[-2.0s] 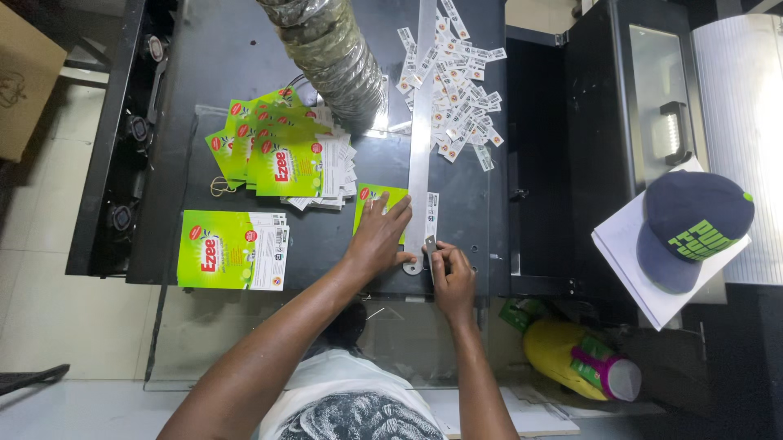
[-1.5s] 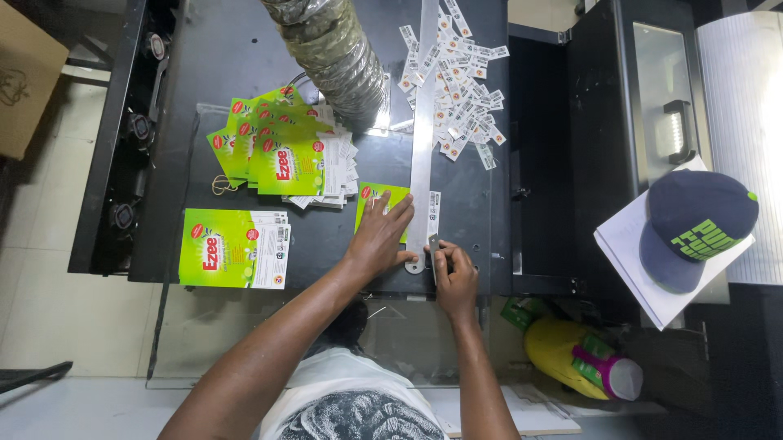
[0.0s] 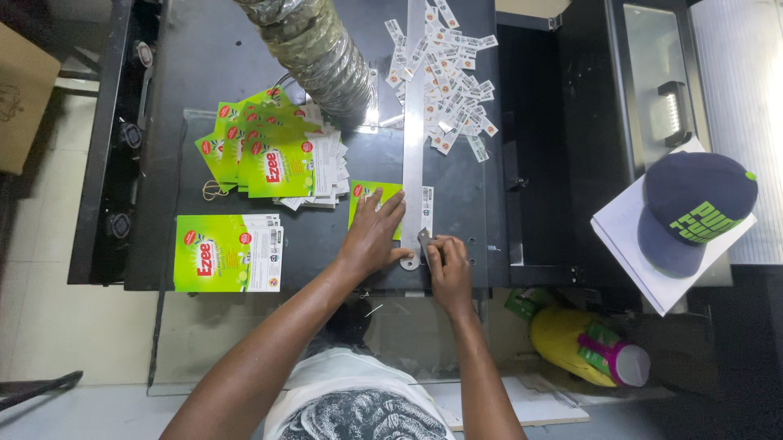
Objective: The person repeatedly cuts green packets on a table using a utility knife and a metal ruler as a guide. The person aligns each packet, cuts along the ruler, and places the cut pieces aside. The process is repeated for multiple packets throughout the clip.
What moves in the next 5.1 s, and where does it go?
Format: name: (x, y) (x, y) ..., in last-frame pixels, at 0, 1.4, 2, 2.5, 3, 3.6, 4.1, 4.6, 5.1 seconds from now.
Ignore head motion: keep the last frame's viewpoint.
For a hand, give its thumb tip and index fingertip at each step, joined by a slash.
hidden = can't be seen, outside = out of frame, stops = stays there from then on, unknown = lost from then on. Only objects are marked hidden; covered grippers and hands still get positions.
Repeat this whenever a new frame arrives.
small metal cutting blade: (426, 247) (445, 225) (434, 207) (435, 205) (434, 204) (439, 199) (431, 190) (429, 207) (424, 251)
left hand: (413, 256)/(404, 205) (413, 255)/(412, 203) (414, 253)/(413, 201) stops
right hand: (433, 244)/(430, 251) (450, 215)/(447, 217) (443, 207)/(441, 209) (443, 210)/(440, 211) (444, 210)/(440, 211) (443, 203)/(441, 203) (428, 183)/(426, 179) (423, 208)/(423, 204) (423, 257)/(421, 256)

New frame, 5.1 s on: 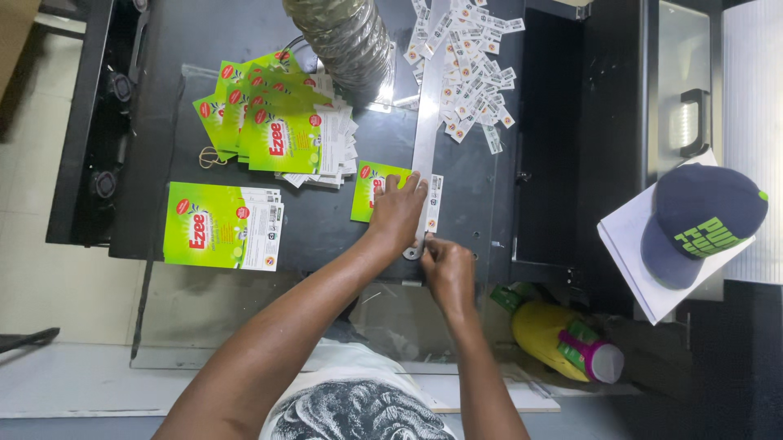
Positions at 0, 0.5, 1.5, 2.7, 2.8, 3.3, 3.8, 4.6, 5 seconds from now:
small metal cutting blade: (427, 241) (439, 182) (438, 239) (448, 223) (448, 222) (447, 223) (451, 221) (462, 162) (474, 226)
long steel ruler: (427, 127) (428, 120) (425, 119) (432, 96) stops
green Ezee packet: (391, 196) (392, 195) (390, 195) (351, 236) (352, 236) (325, 181) (292, 144) stops
green Ezee packet: (221, 226) (221, 226) (221, 226) (221, 226) (221, 226) (221, 226) (221, 226) (233, 226) (317, 225)
white printed paper strip: hidden hidden (448, 200) (448, 200) (448, 200) (448, 200) (448, 200) (464, 132) hidden
left hand: (409, 238)/(424, 185) (410, 239)/(425, 186) (408, 242)/(423, 187) (388, 276)/(387, 243) (388, 277)/(388, 244) (352, 210)/(359, 183) (316, 169)/(311, 136) (226, 277)/(230, 252) (313, 253)/(324, 247)
right hand: (425, 247)/(422, 245) (442, 179)/(442, 172) (438, 247)/(444, 233) (461, 208)/(464, 206) (460, 209)/(463, 206) (460, 210)/(462, 207) (462, 206)/(457, 208) (476, 150)/(473, 157) (484, 221)/(481, 220)

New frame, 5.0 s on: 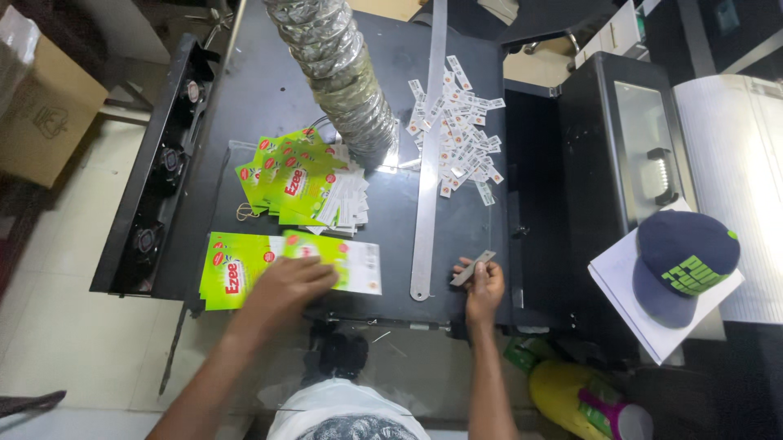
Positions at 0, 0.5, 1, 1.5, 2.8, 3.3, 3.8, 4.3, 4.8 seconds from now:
small metal cutting blade: (472, 269) (462, 269) (452, 275) (418, 288) stops
long steel ruler: (429, 155) (429, 155) (429, 155) (430, 159) (430, 172) stops
green Ezee packet: (330, 264) (397, 245) (402, 244) stops
left hand: (326, 288)/(336, 284) (394, 269)/(403, 260) (413, 265)/(416, 238) (413, 262)/(417, 239) stops
right hand: (481, 263)/(479, 263) (471, 263)/(469, 263) (461, 269)/(457, 262) (418, 305)/(423, 272) stops

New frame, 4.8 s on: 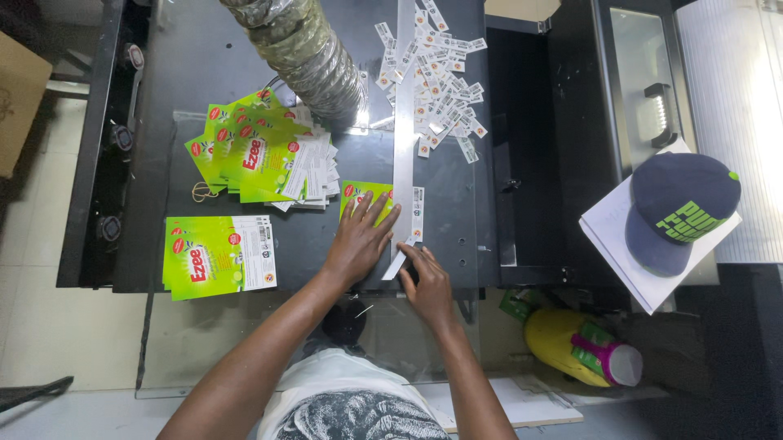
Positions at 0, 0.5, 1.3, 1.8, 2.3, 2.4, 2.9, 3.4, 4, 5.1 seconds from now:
small metal cutting blade: (399, 260) (400, 263) (406, 257) (414, 254) (424, 242) (431, 242) (427, 195) (419, 182) (419, 202) (428, 197)
left hand: (393, 232)/(401, 210) (400, 238)/(399, 211) (396, 244)/(402, 209) (399, 246)/(403, 209) (397, 247)/(403, 208) (396, 246)/(403, 206) (395, 233)/(407, 204) (400, 250)/(406, 204) (400, 245)/(407, 203) (393, 240)/(405, 203)
right hand: (402, 271)/(399, 243) (403, 272)/(400, 245) (403, 277)/(409, 242) (400, 273)/(417, 237) (419, 256)/(431, 229) (434, 237)/(431, 228) (424, 186)/(425, 182) (416, 189)/(414, 176) (415, 203)/(410, 202) (425, 201)/(426, 185)

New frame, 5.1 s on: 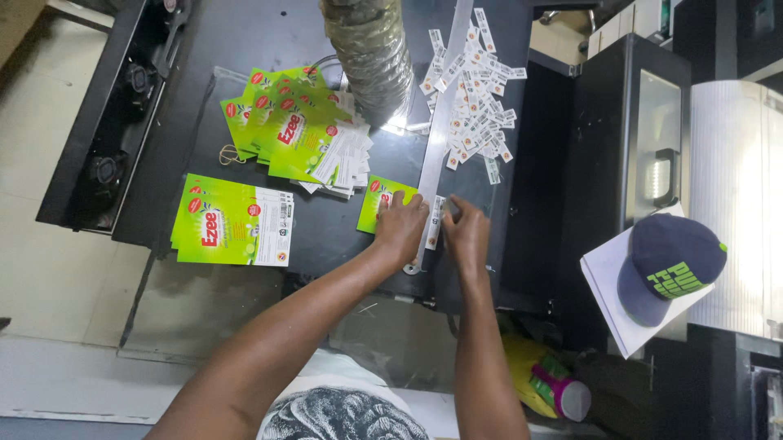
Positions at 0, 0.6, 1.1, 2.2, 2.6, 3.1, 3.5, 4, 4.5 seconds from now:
small metal cutting blade: (448, 209) (438, 205) (438, 256) (423, 275) (422, 276) (423, 276) (438, 277) (458, 219) (468, 194)
green Ezee packet: (398, 210) (396, 210) (397, 213) (392, 213) (373, 236) (355, 233) (325, 156) stops
white printed paper strip: hidden hidden (443, 228) (443, 228) (443, 228) (443, 228) (443, 228) (457, 182) hidden
left hand: (407, 244)/(426, 210) (408, 254)/(424, 209) (408, 261)/(425, 211) (408, 259)/(420, 207) (392, 268)/(395, 240) (360, 256)/(379, 239) (332, 178)/(343, 154) (282, 220)/(287, 191) (255, 276)/(260, 245)
right hand: (445, 212)/(448, 197) (434, 205)/(430, 203) (434, 261)/(442, 241) (428, 262)/(426, 259) (428, 260)/(428, 259) (430, 260)/(428, 258) (446, 270)/(440, 269) (469, 207)/(464, 211) (483, 185)/(473, 182)

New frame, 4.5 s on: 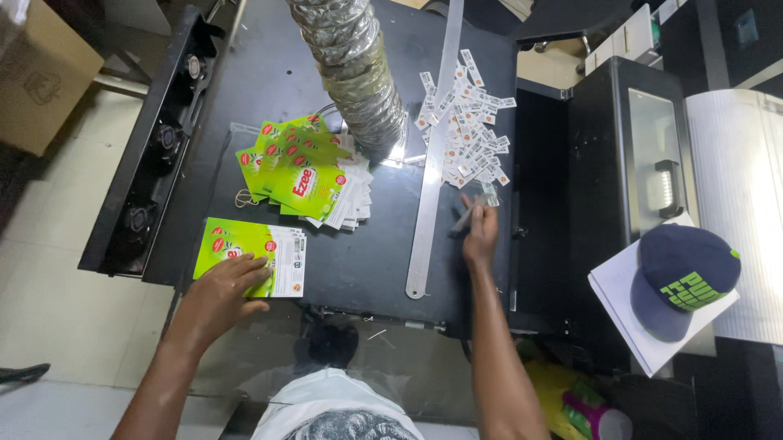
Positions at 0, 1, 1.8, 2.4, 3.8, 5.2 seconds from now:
small metal cutting blade: (466, 216) (466, 274) (437, 284) (434, 284) (440, 289) (439, 288)
long steel ruler: (434, 154) (434, 154) (442, 156) (440, 160) (437, 172) (437, 172)
green Ezee packet: (253, 259) (385, 248) (402, 243) (408, 239) stops
left hand: (266, 306)/(270, 277) (387, 273)/(395, 266) (412, 261)/(416, 235) (420, 257)/(424, 229) stops
right hand: (479, 207)/(470, 205) (473, 269)/(463, 273) (442, 276)/(435, 279) (435, 275)/(432, 280) (446, 276)/(439, 282) (445, 276)/(438, 285)

